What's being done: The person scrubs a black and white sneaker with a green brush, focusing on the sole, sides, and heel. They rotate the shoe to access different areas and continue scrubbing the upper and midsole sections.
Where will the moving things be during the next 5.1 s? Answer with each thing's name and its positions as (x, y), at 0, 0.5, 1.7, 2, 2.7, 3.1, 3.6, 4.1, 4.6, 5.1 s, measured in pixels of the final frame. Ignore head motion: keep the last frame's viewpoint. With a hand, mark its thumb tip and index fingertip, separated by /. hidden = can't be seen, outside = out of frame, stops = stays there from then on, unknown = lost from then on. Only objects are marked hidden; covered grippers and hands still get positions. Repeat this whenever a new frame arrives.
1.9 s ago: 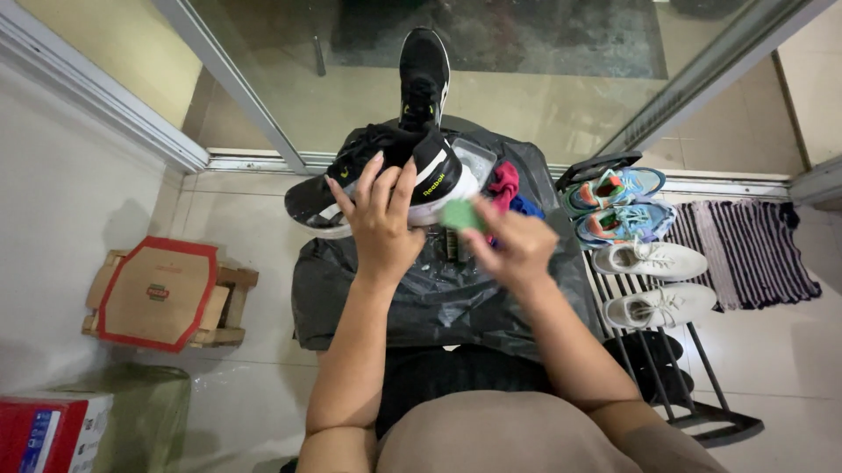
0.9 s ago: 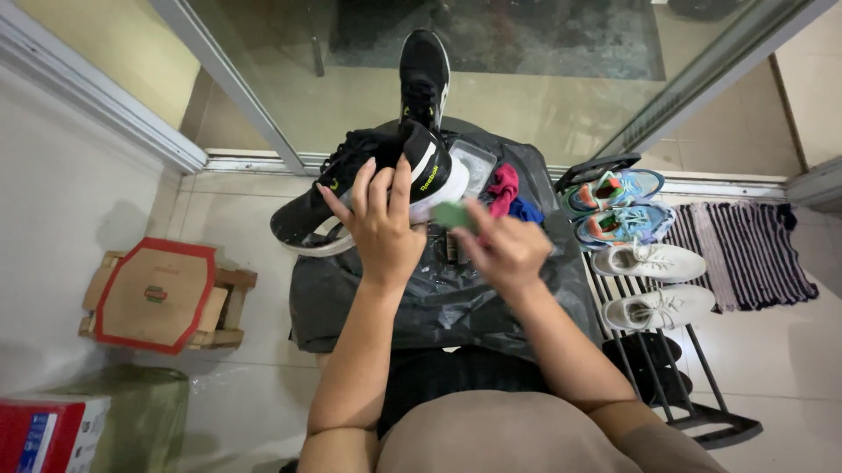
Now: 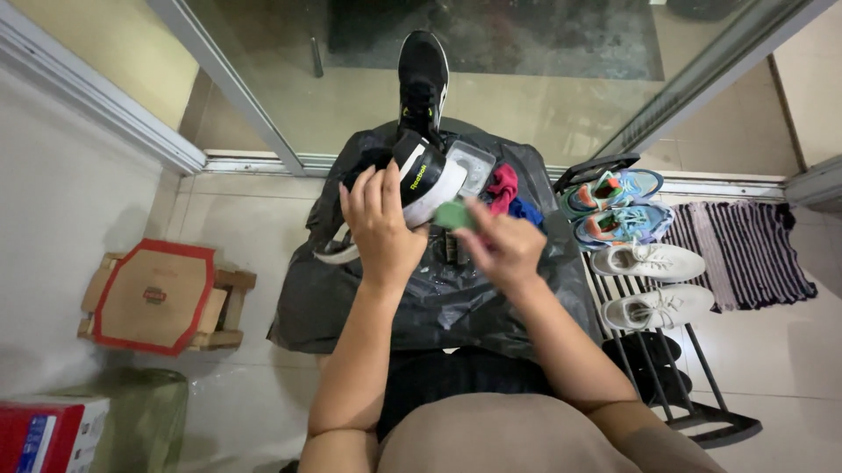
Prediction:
black and white sneaker: (395, 192) (401, 189) (416, 186) (418, 187) (420, 184) (422, 190) (420, 191) (424, 189) (417, 184) (416, 181)
green scrub brush: (455, 215) (457, 216) (463, 210) (459, 213) (450, 215) (481, 184) (458, 213) (466, 212) (484, 183) (450, 200)
left hand: (417, 221)/(394, 164) (414, 225)/(399, 170) (416, 220)/(400, 175) (421, 216)/(400, 175) (416, 218)/(402, 176) (411, 224)/(399, 179) (415, 218)/(404, 179) (422, 219)/(410, 179) (413, 220)/(403, 171) (413, 209)/(406, 162)
right hand: (460, 231)/(468, 206) (464, 232)/(470, 205) (465, 233)/(470, 197) (465, 237)/(465, 202) (463, 235)/(465, 202) (483, 206)/(485, 174) (465, 233)/(467, 201) (475, 222)/(470, 197) (485, 190)/(490, 164) (450, 202)/(451, 180)

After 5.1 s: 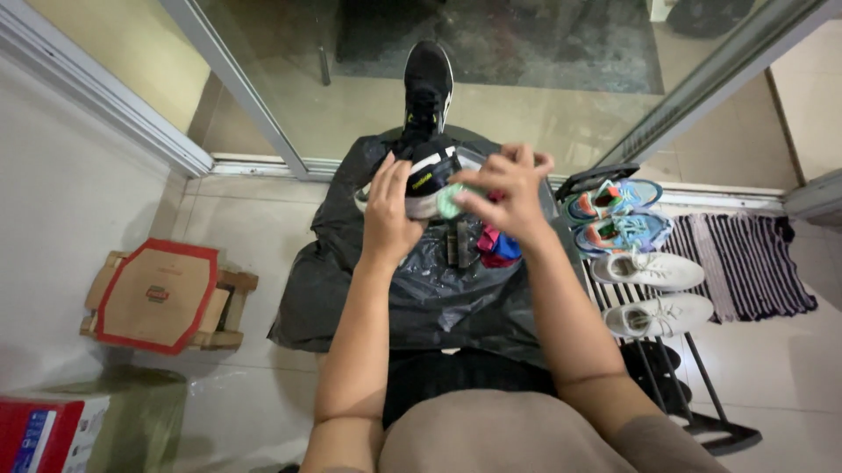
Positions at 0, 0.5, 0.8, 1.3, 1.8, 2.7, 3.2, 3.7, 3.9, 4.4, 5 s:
black and white sneaker: (421, 181) (415, 181) (415, 181) (414, 181) (415, 179) (415, 182) (411, 180) (412, 182) (410, 181) (407, 184) (391, 190)
green scrub brush: (454, 200) (464, 183) (461, 188) (476, 175) (478, 176) (453, 206) (484, 175) (467, 194) (455, 199) (475, 181) (465, 181)
left hand: (418, 208)/(411, 162) (415, 214)/(407, 164) (414, 211)/(405, 162) (414, 212)/(405, 163) (417, 214)/(407, 162) (414, 214)/(409, 164) (412, 212)/(404, 166) (415, 214)/(407, 167) (414, 212)/(405, 165) (411, 215)/(406, 169) (408, 223)/(405, 173)
right hand: (453, 201)/(455, 180) (464, 168)/(478, 170) (454, 173)/(476, 174) (469, 162)/(492, 169) (473, 162)/(499, 175) (444, 194)/(481, 197) (479, 168)/(514, 174) (463, 174)/(497, 189) (457, 173)/(488, 194) (485, 151)/(510, 180) (476, 158)/(502, 180)

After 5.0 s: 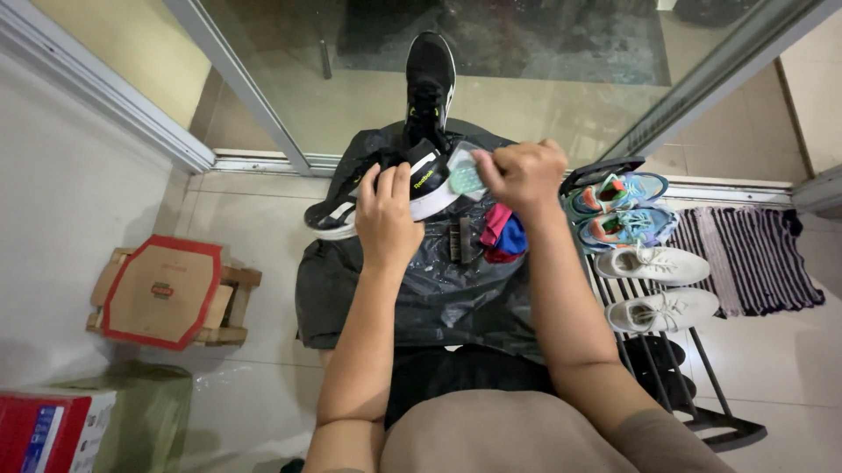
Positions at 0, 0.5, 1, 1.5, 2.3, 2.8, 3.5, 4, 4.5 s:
black and white sneaker: (392, 187) (393, 187) (397, 186) (406, 184) (409, 183) (403, 183) (396, 178) (402, 180) (412, 176)
green scrub brush: (467, 177) (451, 200) (455, 200) (476, 178) (442, 205) (476, 172) (466, 178) (471, 171) (466, 196)
left hand: (409, 220)/(405, 169) (407, 220)/(393, 167) (413, 221)/(398, 168) (421, 219)/(404, 165) (424, 213)/(406, 163) (425, 211)/(401, 162) (415, 204)/(398, 161) (419, 212)/(397, 163) (423, 206)/(401, 170)
right hand: (478, 153)/(504, 176) (459, 168)/(484, 193) (464, 169)/(489, 195) (488, 153)/(511, 182) (455, 183)/(480, 205) (461, 182)/(504, 187) (454, 181)/(492, 190) (458, 177)/(494, 186) (454, 195)/(490, 202)

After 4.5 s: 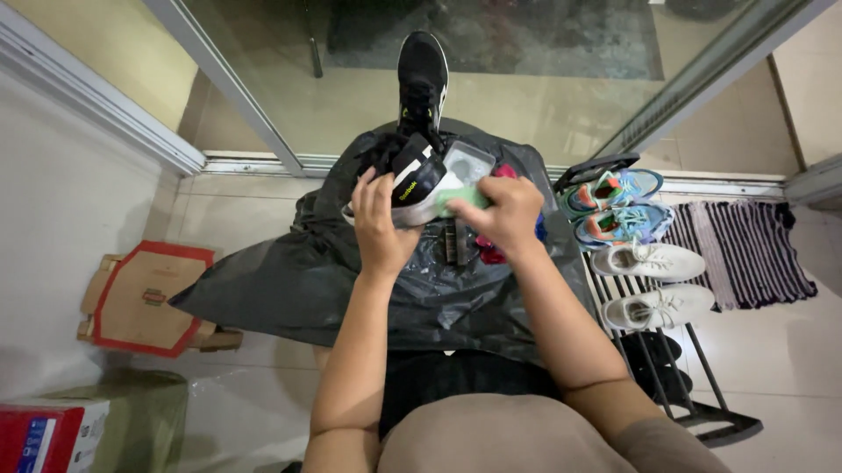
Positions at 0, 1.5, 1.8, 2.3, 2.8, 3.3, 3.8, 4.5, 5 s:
black and white sneaker: (405, 181) (416, 190) (416, 194) (421, 198) (417, 201) (424, 210) (441, 197) (400, 170) (399, 172)
green scrub brush: (460, 201) (471, 197) (467, 196) (467, 191) (482, 193) (475, 213) (482, 209) (460, 201) (443, 211)
left hand: (417, 211)/(394, 177) (426, 214)/(386, 190) (425, 219)/(383, 191) (428, 225)/(386, 187) (432, 239)/(378, 188) (426, 269)/(356, 160) (427, 252)/(397, 178) (407, 205)/(392, 163) (423, 204)/(393, 166)
right hand: (448, 200)/(485, 206) (473, 189)/(489, 210) (473, 188)/(486, 212) (474, 179)/(482, 207) (446, 243)/(466, 185) (447, 239)/(476, 210) (465, 217)/(486, 198) (448, 216)/(470, 192) (432, 225)/(451, 204)

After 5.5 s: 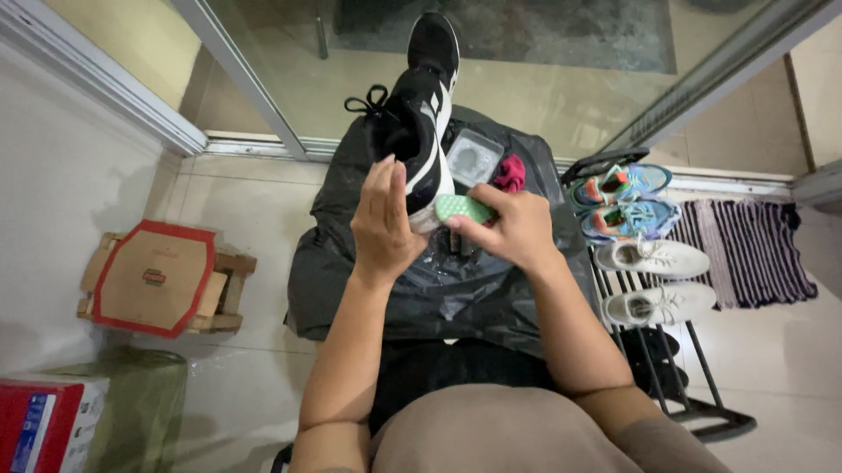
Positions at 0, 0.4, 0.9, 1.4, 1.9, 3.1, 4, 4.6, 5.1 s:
black and white sneaker: (416, 145) (422, 139) (425, 145) (434, 153) (441, 154) (443, 167) (404, 194) stops
green scrub brush: (462, 209) (477, 192) (465, 209) (476, 201) (494, 172) (484, 161) (511, 166) (417, 218) (421, 203)
left hand: (413, 198)/(404, 162) (426, 193)/(413, 170) (437, 197)/(404, 169) (430, 214)/(365, 166) (438, 219)/(357, 168) (445, 226)/(358, 177) (413, 223)/(355, 190) (400, 240)/(369, 193) (404, 232)/(372, 190)
right hand: (452, 224)/(468, 203) (468, 202)/(483, 187) (453, 225)/(469, 201) (459, 218)/(473, 193) (486, 180)/(497, 176) (490, 169)/(496, 199) (519, 174)/(508, 186) (419, 228)/(415, 203) (421, 215)/(421, 197)

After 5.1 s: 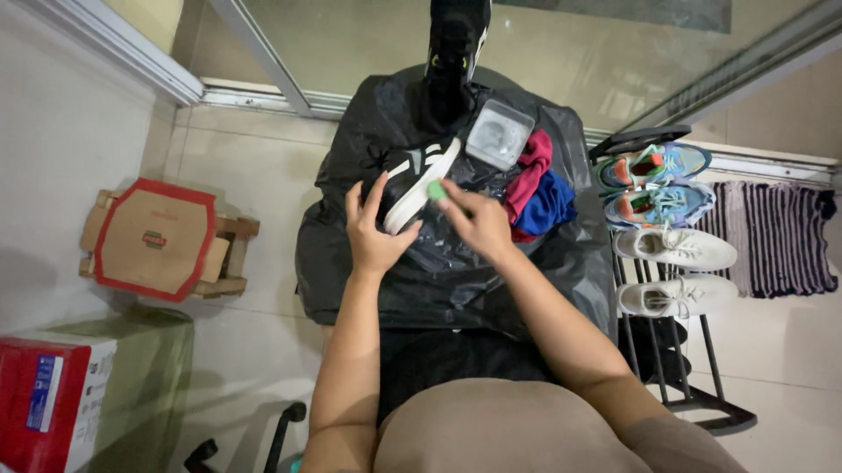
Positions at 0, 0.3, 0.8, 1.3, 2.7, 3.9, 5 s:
black and white sneaker: (414, 181) (414, 178) (411, 156) (444, 147) (454, 155) (463, 157) (450, 151)
green scrub brush: (438, 192) (445, 189) (465, 192) (458, 228) (493, 208) (503, 197) (475, 225)
left hand: (417, 222)/(384, 177) (416, 223)/(383, 178) (421, 231)/(372, 201) (440, 230)/(409, 199) (450, 232)/(422, 206) (456, 240)/(417, 206) (449, 229)/(422, 201)
right hand: (438, 205)/(439, 184) (450, 205)/(446, 180) (465, 208)/(463, 175) (463, 243)/(457, 207) (496, 224)/(496, 192) (500, 213)/(497, 175) (474, 242)/(470, 202)

